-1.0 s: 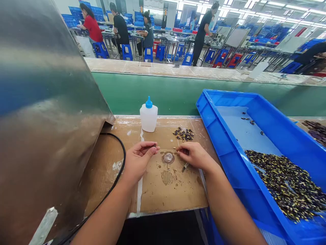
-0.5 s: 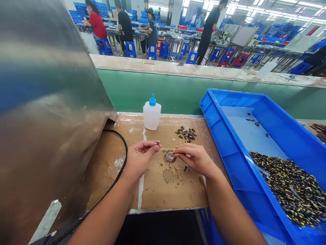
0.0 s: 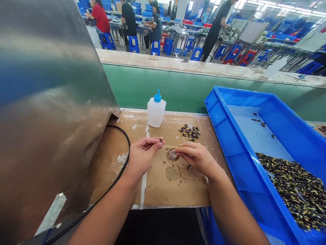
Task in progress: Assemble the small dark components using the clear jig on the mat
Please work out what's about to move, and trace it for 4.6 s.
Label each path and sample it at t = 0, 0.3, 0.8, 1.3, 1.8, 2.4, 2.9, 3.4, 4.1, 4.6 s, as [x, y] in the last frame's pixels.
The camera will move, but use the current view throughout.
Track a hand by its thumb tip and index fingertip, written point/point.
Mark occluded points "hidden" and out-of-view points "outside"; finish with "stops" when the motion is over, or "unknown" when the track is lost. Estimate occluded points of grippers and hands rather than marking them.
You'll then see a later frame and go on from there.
small dark oval shell: [161, 141] [162, 141] [163, 146] [170, 151] [169, 151] [171, 152] [170, 151] [172, 150] stops
small black and gold component: [174, 151] [174, 150] [180, 147] [175, 153] [175, 152] [175, 153] [174, 152] [176, 150] stops
left hand: [164, 144]/[160, 143] [164, 143]/[160, 143] [164, 148]/[158, 146] [172, 153]/[167, 150] [170, 154]/[166, 152] [170, 153]/[168, 152] [171, 153]/[168, 151] [170, 153]/[170, 148] [171, 151]/[171, 148] [173, 153]/[173, 150]
right hand: [179, 153]/[175, 153] [179, 151]/[176, 151] [181, 149]/[180, 146] [178, 158]/[178, 154] [178, 156]/[177, 154] [178, 156]/[177, 154] [178, 158]/[176, 155] [178, 156]/[178, 153] [180, 153]/[181, 153] [180, 158]/[180, 159]

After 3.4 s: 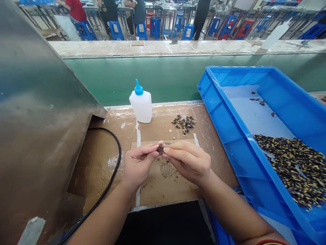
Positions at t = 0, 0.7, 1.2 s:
right hand: [167, 155]/[163, 154] [169, 151]/[167, 153] [169, 158]/[166, 160]

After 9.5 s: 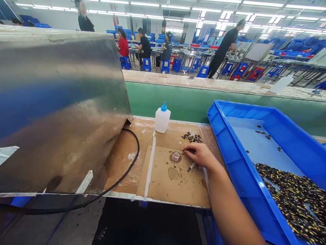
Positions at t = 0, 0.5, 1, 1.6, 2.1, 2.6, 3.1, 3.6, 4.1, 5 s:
small dark oval shell: hidden hidden [134, 187] [163, 136] [162, 138] [162, 139] [165, 140] [170, 144] [171, 144] [172, 146]
small black and gold component: [183, 150] [180, 151] [176, 153] [177, 152] [177, 151] [181, 148] [183, 148] [174, 146] stops
right hand: [186, 150]/[183, 151] [183, 151]/[180, 151] [180, 154]/[176, 154] [183, 152]/[178, 152] [183, 153]/[177, 152] [185, 148]/[182, 147] [187, 149]/[183, 148] [177, 152]/[176, 148] stops

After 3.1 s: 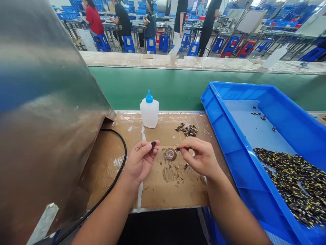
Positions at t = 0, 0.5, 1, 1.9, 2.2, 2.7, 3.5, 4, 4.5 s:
small dark oval shell: [153, 144] [160, 148] [160, 149] [162, 150] [163, 149] [164, 149] [165, 148] [163, 149] [163, 149]
small black and gold component: [177, 149] [165, 151] [165, 151] [165, 152] [165, 152] [166, 151] [170, 148] [167, 151] [166, 151]
left hand: [153, 146]/[149, 147] [159, 149]/[157, 150] [161, 151]/[159, 150] [163, 151]/[161, 150] [164, 151]/[162, 150] [164, 152]/[163, 153] [165, 153]/[165, 149] [163, 153]/[164, 152] [164, 152]/[164, 152]
right hand: [181, 150]/[177, 150] [169, 157]/[167, 154] [168, 156]/[167, 155] [169, 156]/[166, 154] [170, 156]/[167, 154] [170, 155]/[167, 154] [175, 152]/[172, 152] [171, 159]/[168, 163] [170, 161]/[166, 164]

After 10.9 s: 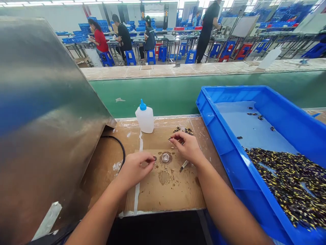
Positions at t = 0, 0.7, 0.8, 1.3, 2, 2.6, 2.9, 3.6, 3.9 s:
small dark oval shell: [154, 159] [152, 146] [153, 146] [148, 145] [147, 145] [147, 146] stops
small black and gold component: [170, 140] [160, 150] [159, 151] [170, 147] [164, 155] [162, 156] [162, 155] [167, 149] [159, 150]
left hand: [152, 161]/[154, 162] [155, 147]/[153, 149] [155, 148]/[152, 149] [149, 148]/[146, 148] [148, 147]/[146, 148] [148, 147]/[146, 147] [148, 147]/[146, 148] [146, 146]/[145, 148] [146, 148]/[145, 150]
right hand: [171, 140]/[171, 140] [160, 152]/[163, 153] [160, 153]/[163, 154] [173, 149]/[174, 150] [169, 154]/[165, 156] [167, 153]/[162, 157] [167, 154]/[162, 156] [171, 148]/[168, 149] [161, 153]/[160, 150]

